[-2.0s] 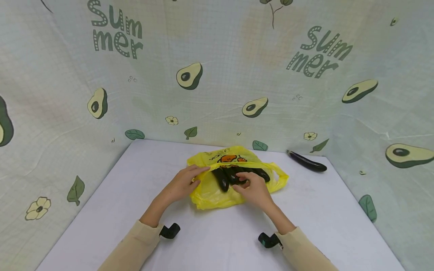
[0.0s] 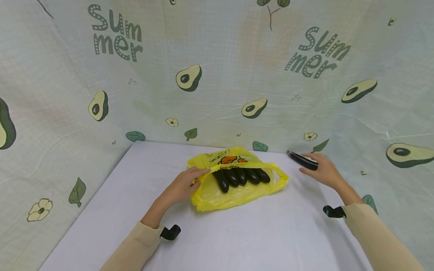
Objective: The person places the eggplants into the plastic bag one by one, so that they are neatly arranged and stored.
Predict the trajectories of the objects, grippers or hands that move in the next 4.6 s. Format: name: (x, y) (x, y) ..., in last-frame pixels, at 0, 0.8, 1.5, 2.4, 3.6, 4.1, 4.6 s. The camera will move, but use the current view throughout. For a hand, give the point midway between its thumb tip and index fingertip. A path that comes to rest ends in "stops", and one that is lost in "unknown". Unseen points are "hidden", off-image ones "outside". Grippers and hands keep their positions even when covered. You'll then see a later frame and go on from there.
long dark purple eggplant: (306, 162) (306, 162) (306, 162) (305, 163) (297, 166) (287, 166) (278, 168)
right hand: (304, 164) (312, 166) (313, 167) (316, 170) (307, 173) (297, 174) (285, 177)

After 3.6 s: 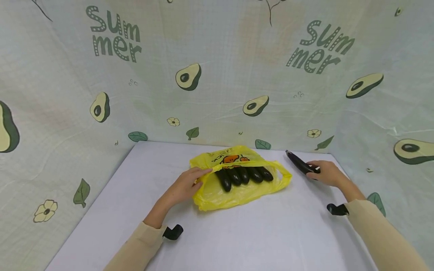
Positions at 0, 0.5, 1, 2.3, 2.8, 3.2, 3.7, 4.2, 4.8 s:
long dark purple eggplant: (300, 164) (290, 165) (280, 167) (244, 187) (235, 188) (230, 188) (224, 187) (222, 187) (218, 187)
right hand: (311, 171) (300, 173) (288, 175) (252, 196) (243, 199) (238, 198) (231, 197) (228, 196) (224, 196)

